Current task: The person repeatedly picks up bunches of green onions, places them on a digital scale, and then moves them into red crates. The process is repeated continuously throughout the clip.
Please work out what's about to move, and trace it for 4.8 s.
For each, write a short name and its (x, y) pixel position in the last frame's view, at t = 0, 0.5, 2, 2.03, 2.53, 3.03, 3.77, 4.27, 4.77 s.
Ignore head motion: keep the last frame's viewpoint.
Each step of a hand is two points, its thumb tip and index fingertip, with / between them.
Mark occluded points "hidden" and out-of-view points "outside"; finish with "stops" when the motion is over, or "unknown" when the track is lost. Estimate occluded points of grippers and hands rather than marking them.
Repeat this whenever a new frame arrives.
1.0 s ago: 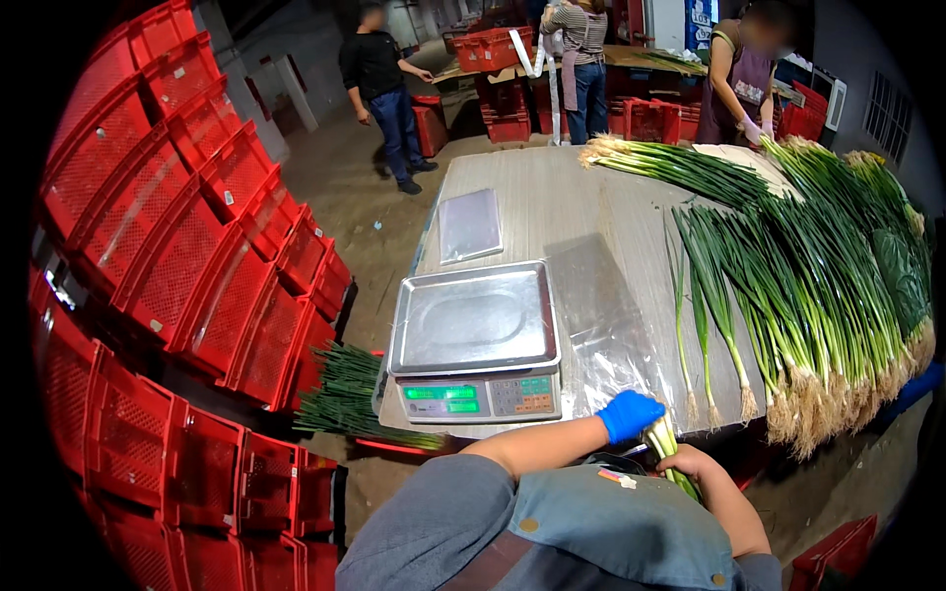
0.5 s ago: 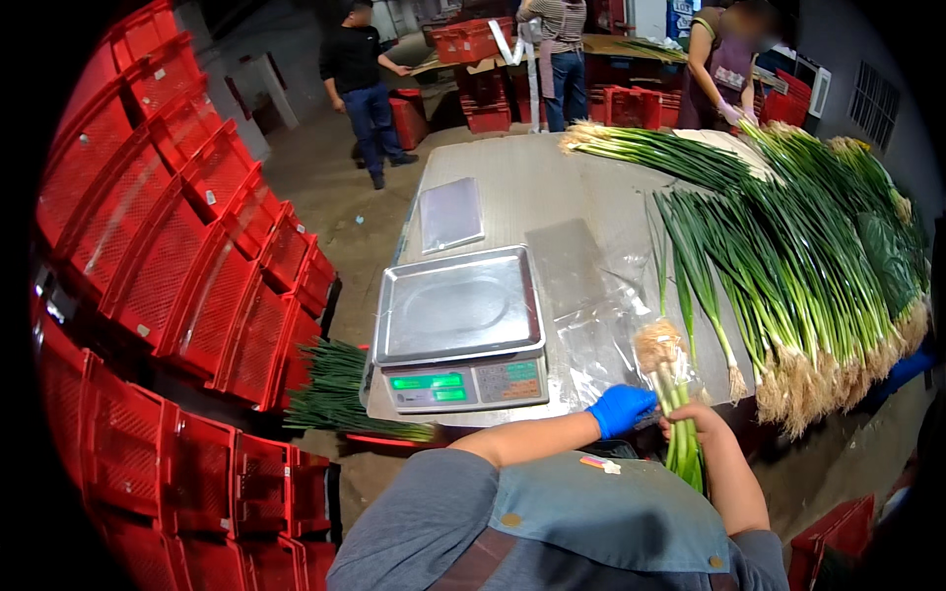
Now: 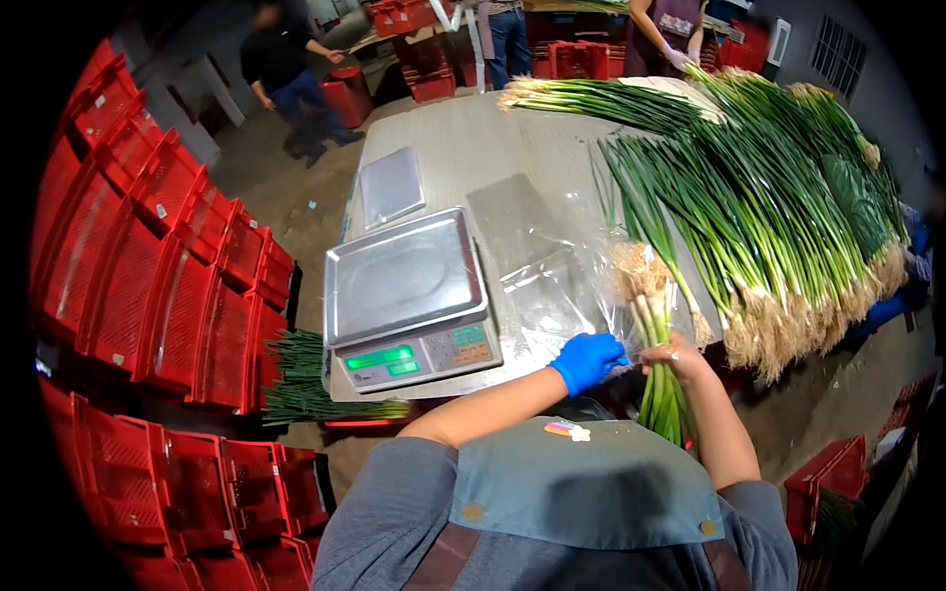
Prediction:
bunch of green onions: (661, 369) (622, 357) (356, 458) (356, 456) (348, 435) (301, 373) (313, 365) hidden hidden
clear plastic bag: (640, 287) (585, 285) (307, 451) (308, 449) (319, 436) hidden hidden hidden hidden
left hand: (624, 364)/(620, 355) (620, 316)/(611, 306) (345, 449)/(347, 453) (347, 449)/(348, 453) (362, 446)/(361, 450) (297, 396)/(299, 395) (309, 374)/(314, 379) (297, 439)/(293, 444) (252, 321)/(256, 308)
right hand: (647, 360)/(643, 353) (614, 377)/(601, 363) (393, 485)/(394, 478) (392, 482)/(392, 475) (378, 444)/(389, 454) (287, 356)/(308, 385) (308, 347)/(325, 363) (313, 420)/(327, 423) (641, 327)/(665, 320)

